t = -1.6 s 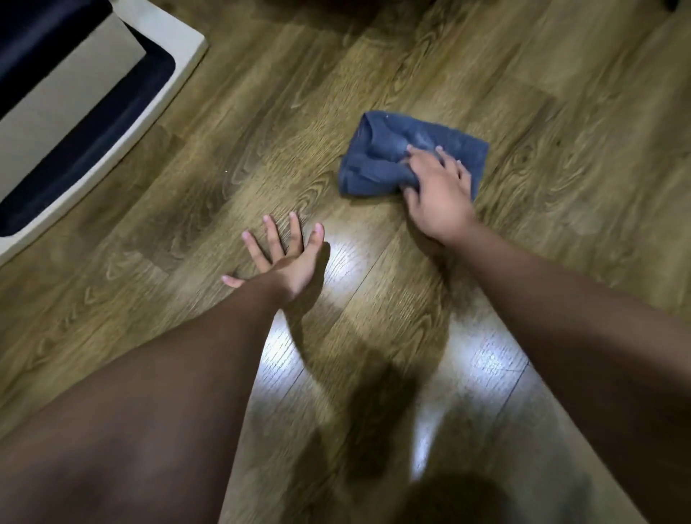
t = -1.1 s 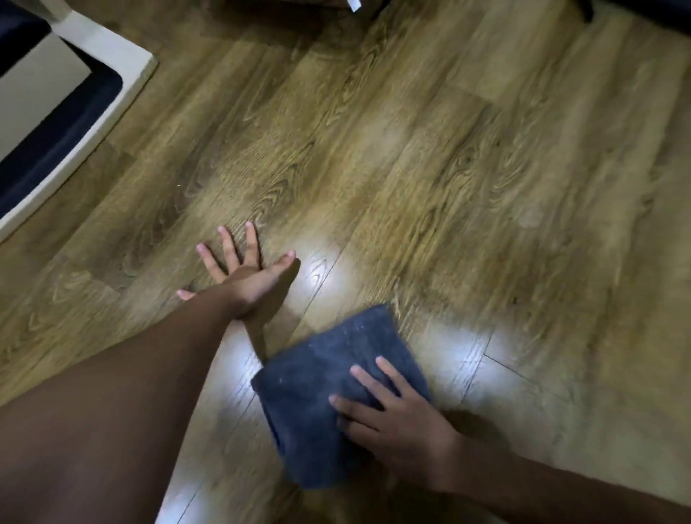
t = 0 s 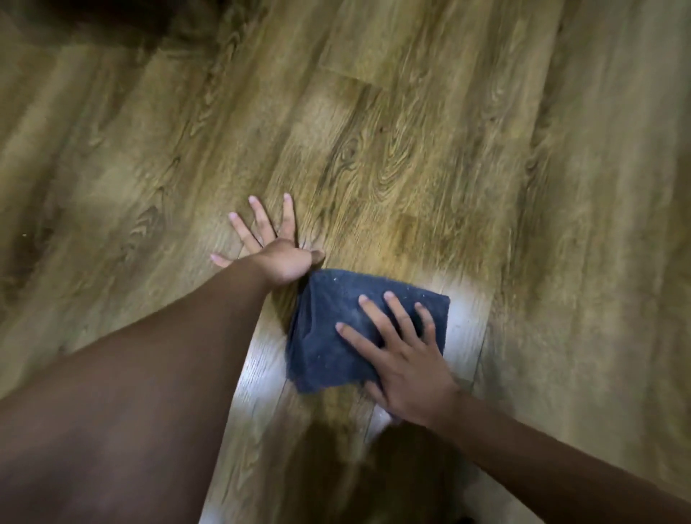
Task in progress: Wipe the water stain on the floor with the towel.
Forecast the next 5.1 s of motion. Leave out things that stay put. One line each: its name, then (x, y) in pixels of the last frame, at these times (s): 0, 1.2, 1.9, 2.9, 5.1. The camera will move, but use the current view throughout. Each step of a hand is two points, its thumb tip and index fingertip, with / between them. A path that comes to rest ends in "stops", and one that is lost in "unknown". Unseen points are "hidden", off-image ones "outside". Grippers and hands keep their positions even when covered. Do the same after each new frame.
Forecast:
blue-gray towel: (365, 330) (396, 233) (385, 308) (404, 317) (420, 363)
left hand: (324, 244)/(288, 195) (318, 236)/(290, 196) (316, 241)/(286, 193) (437, 191)/(418, 163) (513, 283)/(531, 248)
right hand: (363, 379)/(348, 322) (382, 269)/(382, 226) (371, 360)/(362, 315) (412, 352)/(393, 316) (422, 401)/(402, 367)

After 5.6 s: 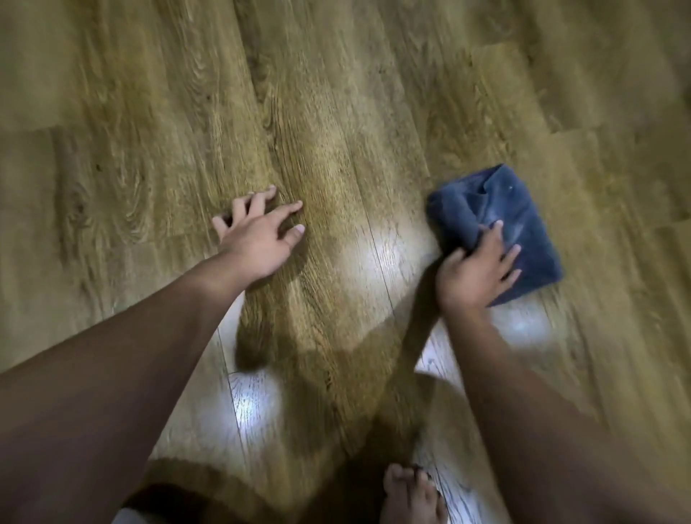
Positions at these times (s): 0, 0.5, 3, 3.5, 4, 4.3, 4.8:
blue-gray towel: (496, 231) (201, 393) (205, 30) (164, 284) (192, 224) (217, 229) (212, 170)
left hand: (301, 224)/(297, 204) (290, 210)/(288, 200) unknown
right hand: (458, 258)/(478, 227) (193, 433)/(180, 424) (197, 56)/(191, 32) (184, 306)/(174, 311) (195, 172)/(213, 148) (190, 293)/(200, 227) (175, 192)/(194, 155)

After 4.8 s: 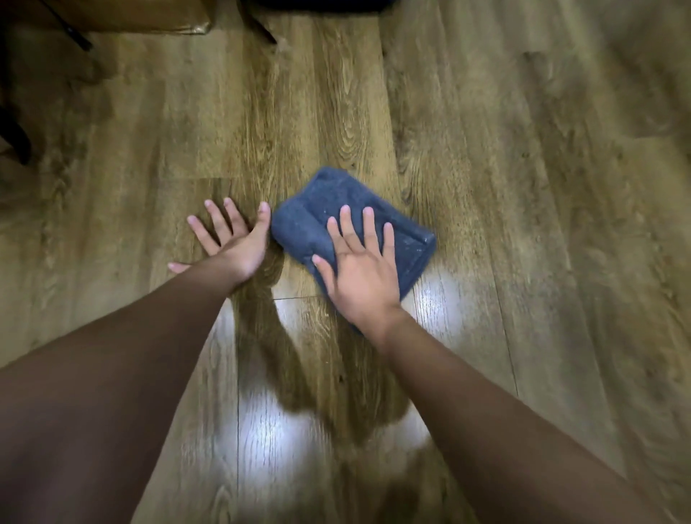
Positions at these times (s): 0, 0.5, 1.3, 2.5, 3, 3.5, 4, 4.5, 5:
blue-gray towel: (353, 238) (491, 309) (448, 344) (558, 324) (404, 352) (301, 400) (277, 193) (258, 96) (233, 107)
left hand: (268, 202)/(236, 201) (332, 266)/(329, 257) (328, 268)/(322, 263) (331, 270)/(325, 263) (327, 254)/(321, 258) (180, 243)/(173, 247) (175, 192)/(177, 194) (170, 138)/(173, 134) (155, 118)/(146, 111)
right hand: (318, 256)/(336, 220) (453, 312)/(477, 282) (418, 380)/(430, 333) (525, 315)/(545, 289) (366, 376)/(372, 334) (286, 450)/(278, 402) (239, 205)/(248, 172) (218, 98)/(232, 70) (197, 118)/(209, 90)

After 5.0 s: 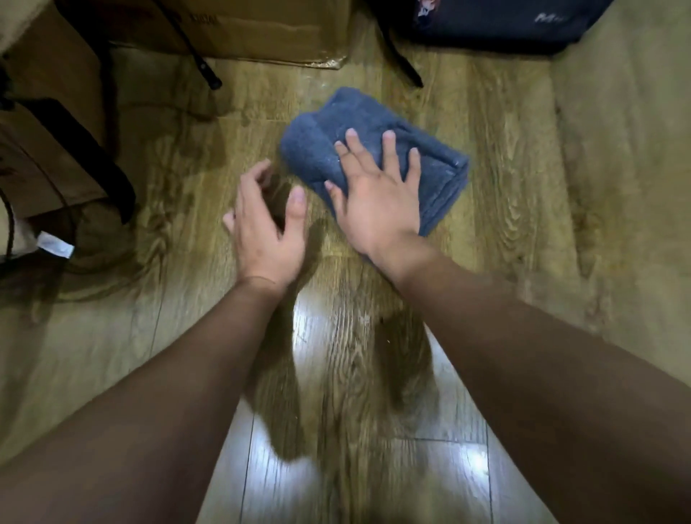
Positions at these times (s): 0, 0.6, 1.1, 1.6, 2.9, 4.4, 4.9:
blue-gray towel: (374, 167) (238, 512) (313, 398) (346, 458) outside outside outside
left hand: (295, 188)/(275, 169) (254, 270)/(261, 263) (232, 318)/(219, 288) (251, 311)/(217, 283) outside/(386, 523) outside outside
right hand: (331, 180)/(344, 143) outside (301, 454)/(285, 394) outside/(310, 452) outside outside outside

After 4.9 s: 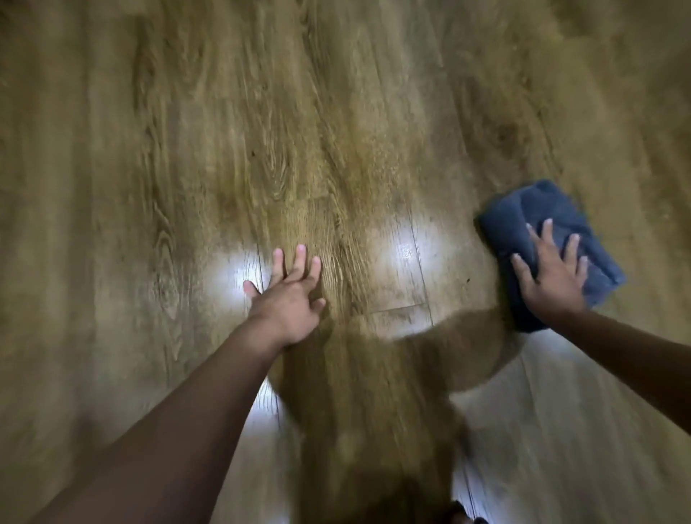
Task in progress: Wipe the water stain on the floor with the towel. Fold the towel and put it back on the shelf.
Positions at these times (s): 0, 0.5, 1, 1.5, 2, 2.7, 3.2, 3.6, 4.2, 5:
blue-gray towel: (548, 253) (235, 307) (319, 316) (608, 303) (309, 386) (545, 346) (529, 369) (317, 456) hidden hidden
left hand: (321, 298)/(318, 257) (166, 300)/(154, 295) (297, 347)/(277, 313) (431, 345)/(428, 303) (203, 319)/(184, 303) (301, 334)/(285, 303) (302, 330)/(283, 305) (312, 323)/(301, 312) unknown
right hand: (514, 255)/(528, 226) (194, 338)/(190, 297) (318, 359)/(304, 323) (579, 320)/(596, 295) (285, 429)/(278, 388) (535, 378)/(540, 345) (491, 386)/(508, 353) (304, 489)/(294, 451) unknown

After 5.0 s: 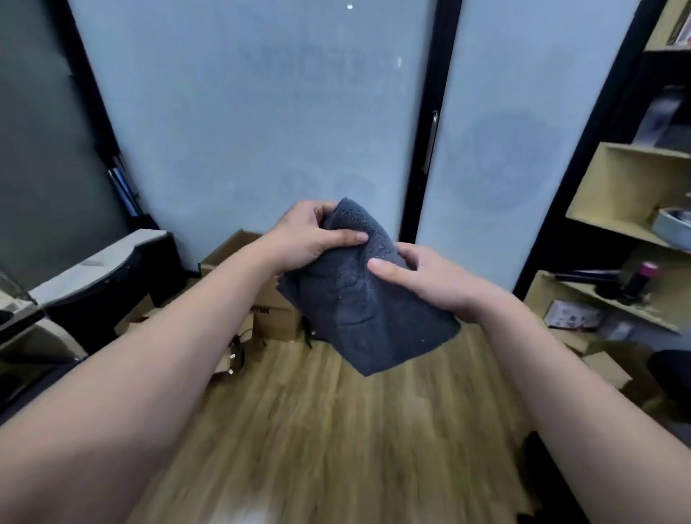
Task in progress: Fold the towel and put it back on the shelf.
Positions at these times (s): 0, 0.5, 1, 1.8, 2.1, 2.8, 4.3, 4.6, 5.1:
blue-gray towel: (365, 294) (411, 213) (421, 191) (458, 214) (431, 221) (498, 251) (610, 185) (614, 190) (621, 192)
left hand: (362, 240)/(363, 234) (377, 103)/(383, 126) (366, 105)/(369, 118) (501, 192)/(476, 168) (418, 192)/(435, 166) (465, 164)/(475, 168) (593, 171)/(590, 171) (600, 174)/(603, 174) (615, 174)/(618, 174)
right hand: (367, 261)/(365, 264) (487, 202)/(473, 193) (503, 143)/(494, 148) (487, 137)/(467, 150) (498, 154)/(491, 155) (529, 194)/(519, 192) (635, 164)/(637, 160) (641, 172)/(639, 171) (633, 193)/(635, 193)

